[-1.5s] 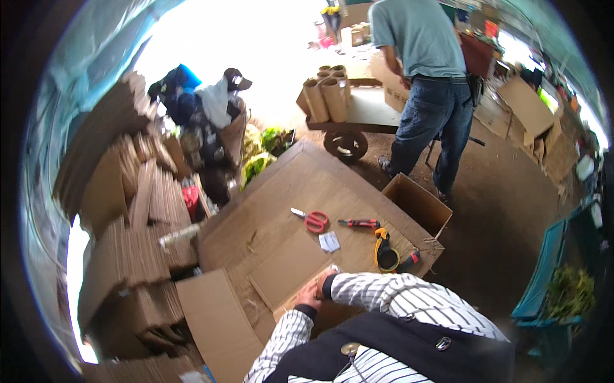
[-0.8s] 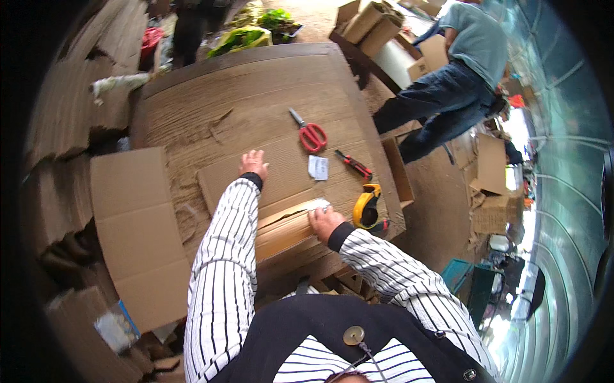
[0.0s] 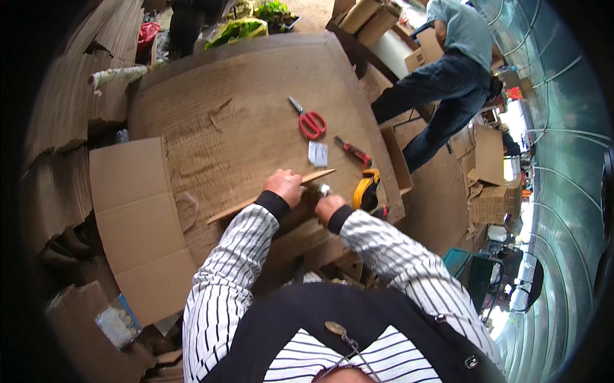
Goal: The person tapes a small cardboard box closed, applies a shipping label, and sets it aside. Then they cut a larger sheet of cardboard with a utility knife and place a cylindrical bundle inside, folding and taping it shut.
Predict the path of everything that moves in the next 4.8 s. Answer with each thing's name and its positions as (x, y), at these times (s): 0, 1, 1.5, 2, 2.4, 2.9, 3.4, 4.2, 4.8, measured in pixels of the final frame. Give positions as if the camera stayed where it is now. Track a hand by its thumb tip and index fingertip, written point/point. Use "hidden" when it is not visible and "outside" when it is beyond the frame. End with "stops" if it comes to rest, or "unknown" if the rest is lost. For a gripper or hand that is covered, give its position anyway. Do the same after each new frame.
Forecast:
folded cardboard package: (278, 203) (267, 207) (274, 218) (280, 218) (285, 219) (293, 221) (295, 224) (293, 225) (300, 223)
left hand: (303, 192)/(295, 184) (285, 213)/(286, 198) (276, 236)/(273, 213) (273, 236)/(267, 215) (290, 227)/(284, 207) (291, 221)/(288, 202) (291, 223)/(285, 205) (288, 224)/(287, 204) (297, 227)/(297, 211)
right hand: (320, 217)/(323, 211) (315, 210)/(310, 189) (306, 223)/(298, 202) (300, 224)/(293, 206) (304, 224)/(296, 207) (301, 220)/(296, 205) (303, 215)/(296, 206) (301, 218)/(295, 208) (301, 221)/(295, 210)

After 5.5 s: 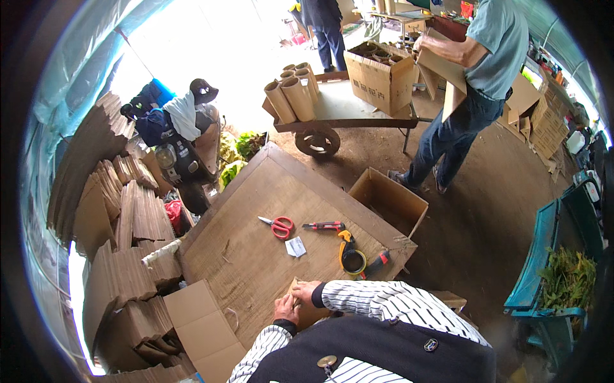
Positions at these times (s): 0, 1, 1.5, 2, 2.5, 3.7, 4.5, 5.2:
folded cardboard package: (303, 306) (302, 310) (300, 310) (303, 305) (296, 309) (295, 311) (314, 313) (301, 313)
yellow tape dispenser: (352, 256) (347, 248) (344, 252) (354, 248) (295, 290) (306, 300) stops
left hand: (299, 308)/(292, 295) (298, 312)/(290, 299) (300, 309)/(292, 297) (311, 304)/(303, 294) (311, 305)/(306, 295) (302, 289)/(308, 289) (306, 277)/(308, 279) (310, 290)/(310, 283)
right hand: (301, 303)/(294, 295) (334, 271)/(338, 252) (338, 274)/(348, 253) (357, 249)/(361, 237) (312, 294)/(308, 280) (329, 317)/(319, 291) (329, 316)/(313, 292) (329, 312)/(314, 289)

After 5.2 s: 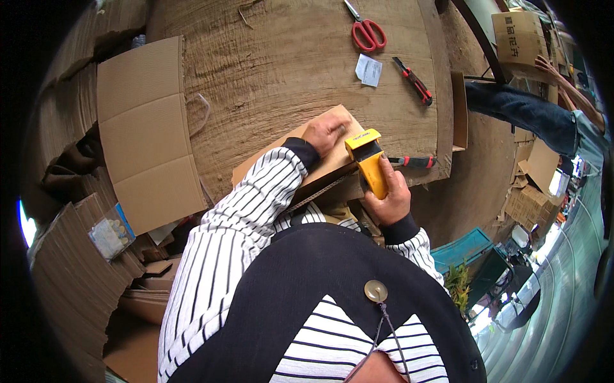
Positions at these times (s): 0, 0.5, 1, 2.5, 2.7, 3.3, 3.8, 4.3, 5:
folded cardboard package: (307, 153) (304, 155) (287, 172) (329, 172) (327, 173) (328, 171) (337, 176) (317, 168) (318, 211)
yellow tape dispenser: (369, 163) (371, 159) (372, 155) (363, 177) (362, 178) (362, 179) (383, 176) (386, 191) (363, 233)
left hand: (341, 132)/(348, 124) (352, 139)/(354, 120) (347, 153)/(345, 131) (353, 142)/(343, 118) (349, 139)/(339, 115) (355, 143)/(344, 122) (369, 144)/(347, 132) (306, 173)/(296, 150) (343, 198)/(345, 196)
right hand: (371, 191)/(384, 155) (372, 184)/(386, 153) (376, 171)/(386, 136) (361, 197)/(368, 176) (360, 198)/(366, 177) (366, 194)/(365, 175) (379, 182)/(402, 167) (382, 199)/(406, 183) (372, 245)/(380, 237)

